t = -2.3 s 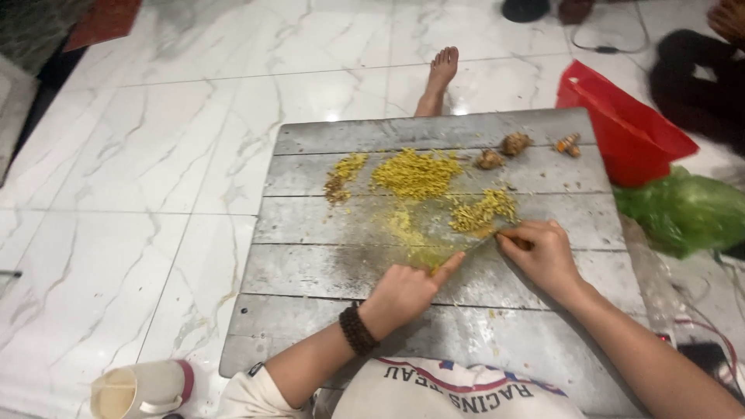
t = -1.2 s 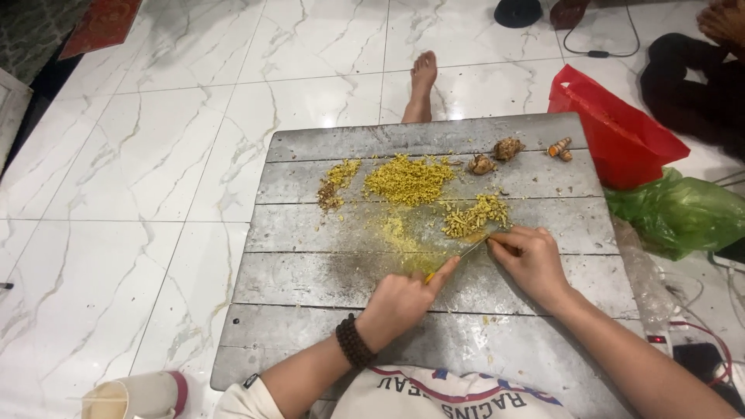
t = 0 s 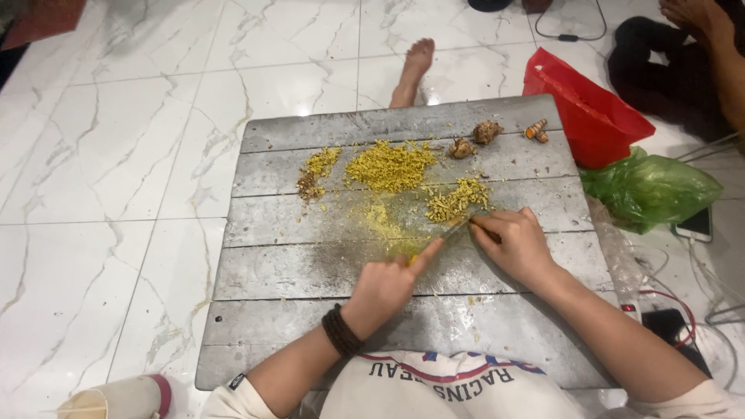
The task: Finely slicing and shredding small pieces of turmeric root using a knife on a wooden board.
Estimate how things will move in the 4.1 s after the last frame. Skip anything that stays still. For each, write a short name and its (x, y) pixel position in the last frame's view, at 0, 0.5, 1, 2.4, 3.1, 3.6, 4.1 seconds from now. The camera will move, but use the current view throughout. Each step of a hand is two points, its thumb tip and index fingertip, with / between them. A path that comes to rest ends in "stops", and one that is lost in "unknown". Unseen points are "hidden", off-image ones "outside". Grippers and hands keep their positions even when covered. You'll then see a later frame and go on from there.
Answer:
yellow-handled knife: (442, 240) (440, 239) (440, 238) (403, 232) (398, 227) (412, 234) (408, 249)
small turmeric piece: (470, 219) (469, 218) (466, 219) (462, 219) (454, 207) (466, 206) (459, 214)
left hand: (410, 270)/(439, 240) (410, 264)/(438, 241) (407, 267)/(437, 238) (391, 258)/(397, 229) (383, 251)/(391, 224) (391, 258)/(403, 230) (383, 264)/(397, 245)
right hand: (473, 229)/(470, 222) (473, 237)/(470, 226) (473, 235)/(471, 227) (465, 227)/(465, 221) (449, 217)/(449, 208) (474, 211)/(466, 203) (459, 211)/(457, 206)

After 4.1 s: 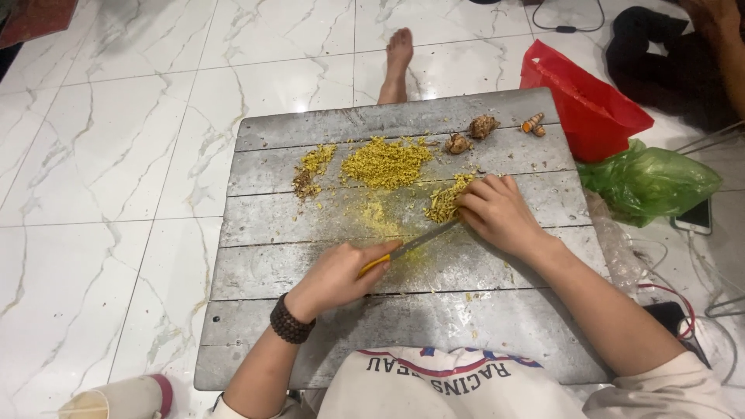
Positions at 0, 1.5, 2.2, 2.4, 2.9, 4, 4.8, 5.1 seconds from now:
yellow-handled knife: (407, 247) (423, 238) (429, 242) (431, 243) stops
left hand: (382, 262)/(396, 242) (400, 265)/(416, 238) (407, 269)/(424, 246) (405, 270)/(427, 246) (402, 272)/(427, 244) stops
right hand: (459, 209)/(457, 204) (475, 221)/(472, 219) stops

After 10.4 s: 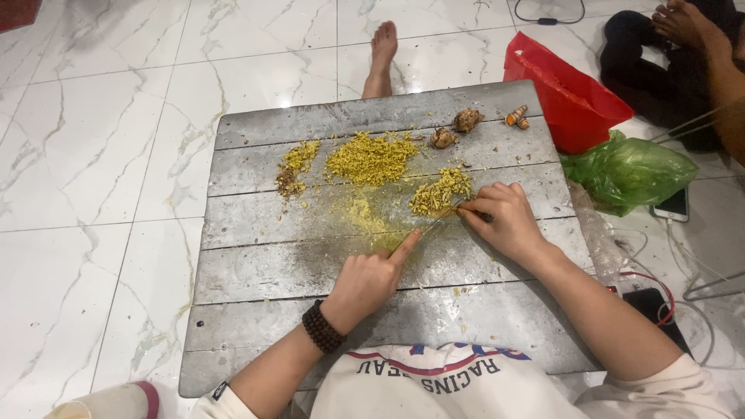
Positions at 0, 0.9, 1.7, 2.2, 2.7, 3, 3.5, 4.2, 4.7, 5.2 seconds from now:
small turmeric piece: (456, 208) (452, 210) (437, 205) (442, 196) (460, 200) (457, 209) (446, 212) stops
right hand: (463, 212)/(463, 210) (457, 223)/(457, 213) (436, 209)/(441, 205) (437, 206)/(442, 201) (463, 205)/(460, 193) (471, 216)/(462, 204) (489, 201)/(482, 190) (461, 217)/(457, 210) stops

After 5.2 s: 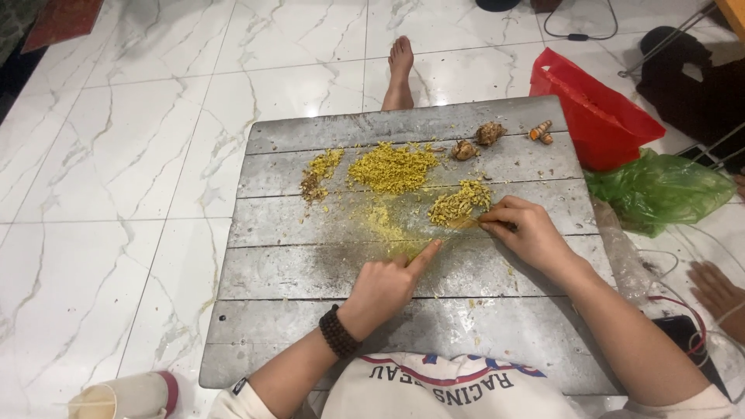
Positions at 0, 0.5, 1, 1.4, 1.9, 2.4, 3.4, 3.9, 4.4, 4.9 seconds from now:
right hand: (488, 229)/(482, 222) (483, 229)/(480, 223) (483, 229)/(479, 223) (485, 232)/(482, 227) (484, 230)/(481, 226) (484, 229)/(482, 224) (485, 242)/(484, 228) (483, 239)/(483, 227) (485, 245)/(485, 237) (484, 241)/(485, 234)

